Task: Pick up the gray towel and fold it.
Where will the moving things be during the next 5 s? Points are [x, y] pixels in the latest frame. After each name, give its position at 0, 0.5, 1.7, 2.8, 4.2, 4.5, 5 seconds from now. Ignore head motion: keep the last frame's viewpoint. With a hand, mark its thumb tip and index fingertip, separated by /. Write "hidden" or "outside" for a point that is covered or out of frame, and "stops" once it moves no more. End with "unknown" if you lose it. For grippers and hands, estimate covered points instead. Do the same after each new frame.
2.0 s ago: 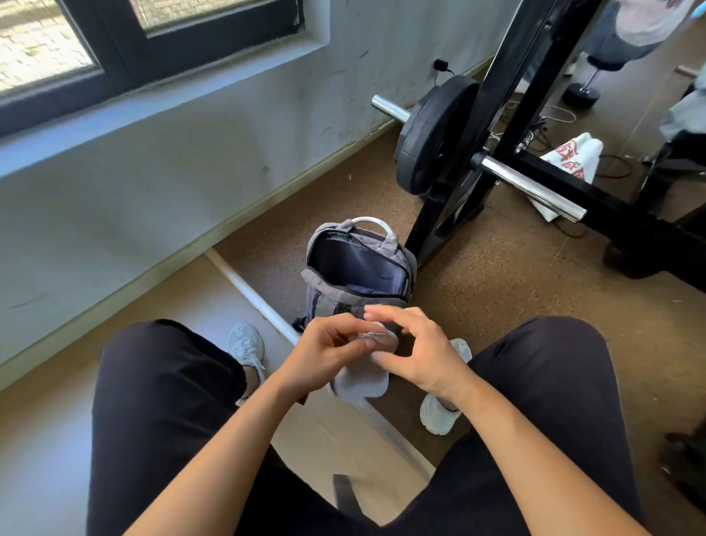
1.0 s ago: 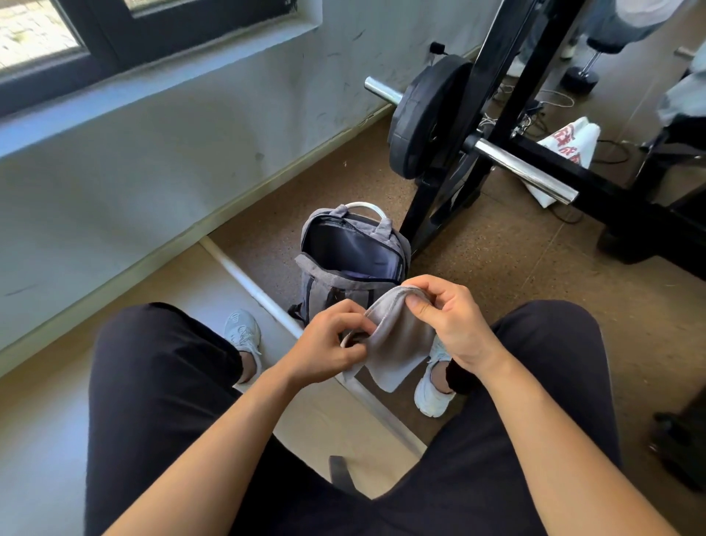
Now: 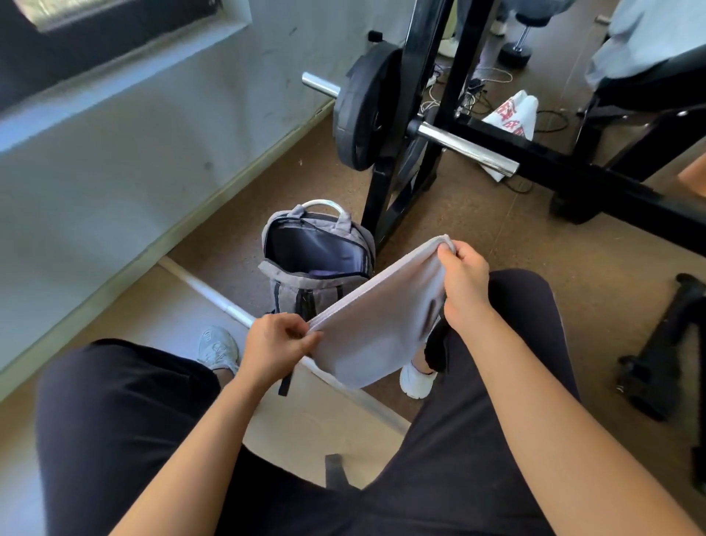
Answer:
gray towel: [377, 317] [364, 301] [318, 317] [315, 337] [347, 338] [349, 319] [352, 307]
left hand: [316, 336]/[305, 345] [285, 327]/[289, 315] [230, 284]/[230, 292] [326, 315]/[324, 324] [316, 355]/[339, 337] [331, 339]/[338, 315] [311, 346]/[325, 335]
right hand: [444, 246]/[435, 253] [439, 244]/[432, 237] [397, 273]/[398, 280] [333, 311]/[335, 318] [356, 294]/[350, 292] [365, 282]/[358, 280] [385, 265]/[376, 265]

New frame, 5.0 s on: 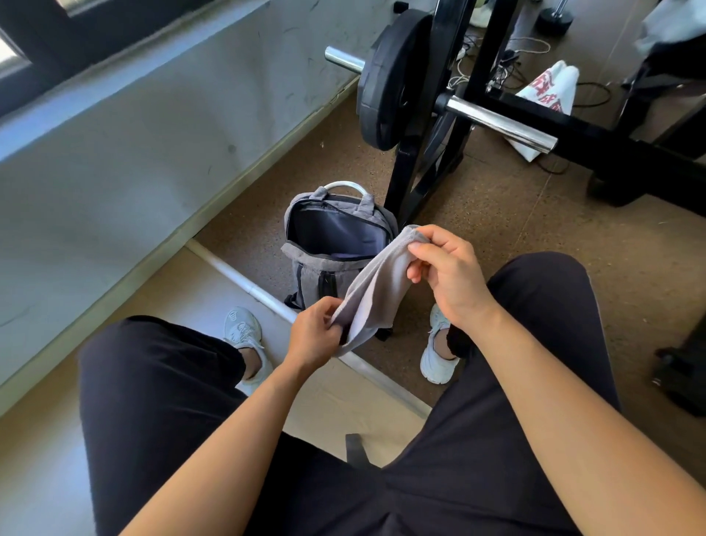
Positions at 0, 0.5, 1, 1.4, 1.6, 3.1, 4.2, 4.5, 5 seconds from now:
gray towel: [375, 290] [395, 286] [396, 287] [400, 278] [388, 273] [369, 293] [352, 292] [358, 297] [362, 286]
left hand: [333, 327]/[347, 317] [345, 335]/[342, 335] [349, 331]/[344, 322] [347, 321]/[346, 319] [309, 300]/[314, 297] [298, 275]/[307, 287] [347, 297]/[362, 266] [312, 290]/[317, 266] [343, 286]/[353, 289]
right hand: [410, 246]/[402, 246] [439, 240]/[431, 244] [445, 239]/[436, 239] [454, 239]/[446, 237] [456, 229]/[447, 227] [439, 234]/[437, 239] [344, 281]/[355, 267] [361, 274]/[358, 259] [381, 261]/[374, 250]

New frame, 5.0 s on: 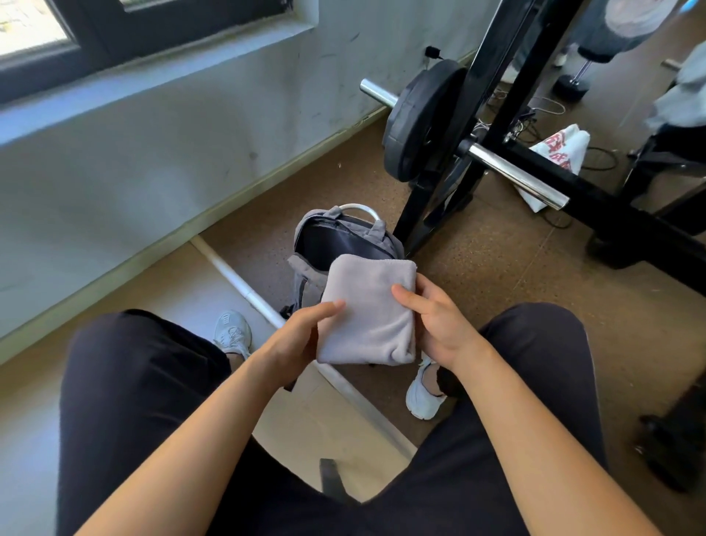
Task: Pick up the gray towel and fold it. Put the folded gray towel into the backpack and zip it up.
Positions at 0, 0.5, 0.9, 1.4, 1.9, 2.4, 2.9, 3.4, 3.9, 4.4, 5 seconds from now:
gray towel: [368, 311] [360, 312] [354, 307] [355, 322] [355, 343] [357, 346] [354, 305] [345, 260] [347, 289] [346, 290] [332, 276]
left hand: [350, 308]/[359, 313] [346, 315]/[337, 297] [333, 312]/[339, 279] [328, 321]/[322, 313] [354, 352]/[348, 313] [359, 364]/[357, 331] [338, 316]/[343, 285] [328, 261]/[333, 244] [335, 288]/[338, 273] [328, 281]/[334, 279] [316, 266]/[324, 260]
right hand: [391, 289]/[384, 277] [375, 317]/[382, 286] [379, 312]/[374, 281] [385, 319]/[379, 310] [389, 340]/[383, 346] [354, 362]/[352, 324] [370, 321]/[360, 300] [360, 266]/[356, 255] [359, 294]/[364, 285] [355, 300]/[351, 297] [338, 295]/[332, 275]

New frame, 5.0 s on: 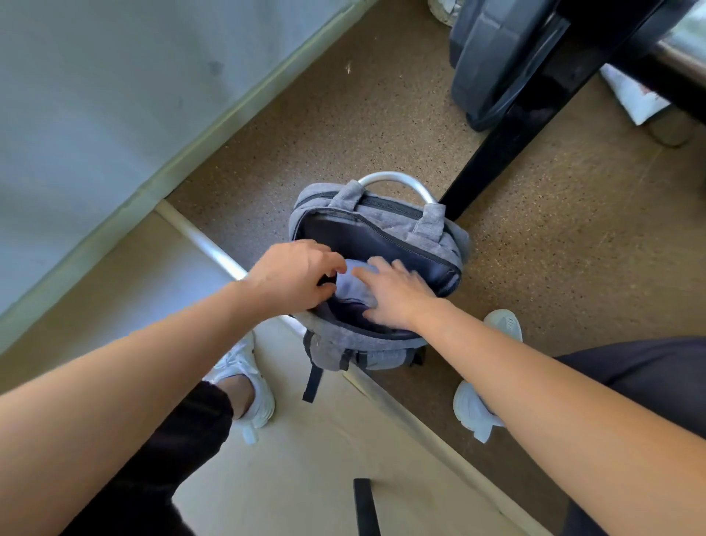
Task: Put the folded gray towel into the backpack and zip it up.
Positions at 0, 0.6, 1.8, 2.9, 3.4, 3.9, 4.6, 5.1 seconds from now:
gray towel: [355, 283] [374, 276] [369, 270] hidden hidden hidden hidden hidden
gray backpack: [375, 276] [375, 276] [375, 276] [387, 247] [390, 265] [386, 288] [371, 282] [368, 281]
left hand: [330, 281]/[343, 267] [310, 296]/[317, 217] [278, 250]/[301, 243] [314, 235]/[317, 245] [297, 235]/[290, 247] [302, 260]/[289, 273] [297, 278]/[289, 268] [284, 262]/[274, 260]
right hand: [366, 313]/[355, 276] [386, 323]/[357, 302] [354, 356]/[363, 311] [423, 245]/[445, 251] [391, 280]/[417, 281] [315, 269]/[301, 242] [307, 259]/[296, 264] [379, 251]/[369, 246]

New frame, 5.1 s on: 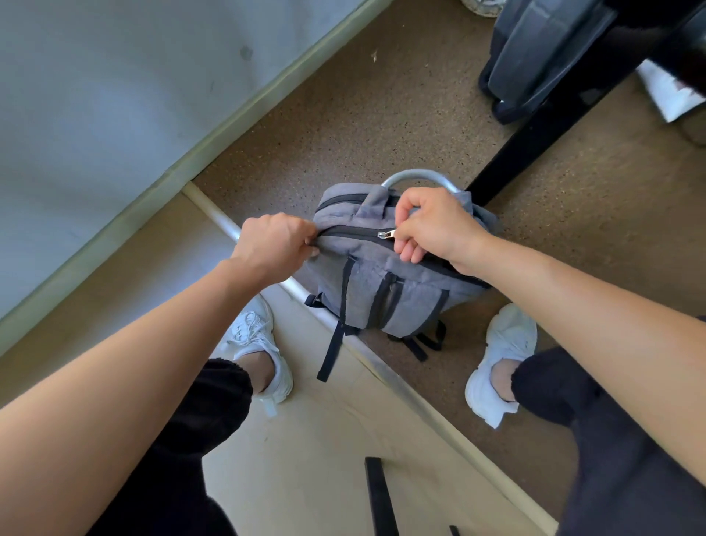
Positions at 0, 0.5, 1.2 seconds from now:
gray backpack: [397, 264] [408, 262] [414, 256]
left hand: [314, 244]/[304, 242] [343, 241]/[329, 228] [409, 241]/[404, 234]
right hand: [409, 235]/[400, 230] [458, 258]/[453, 256] [512, 261]/[505, 259]

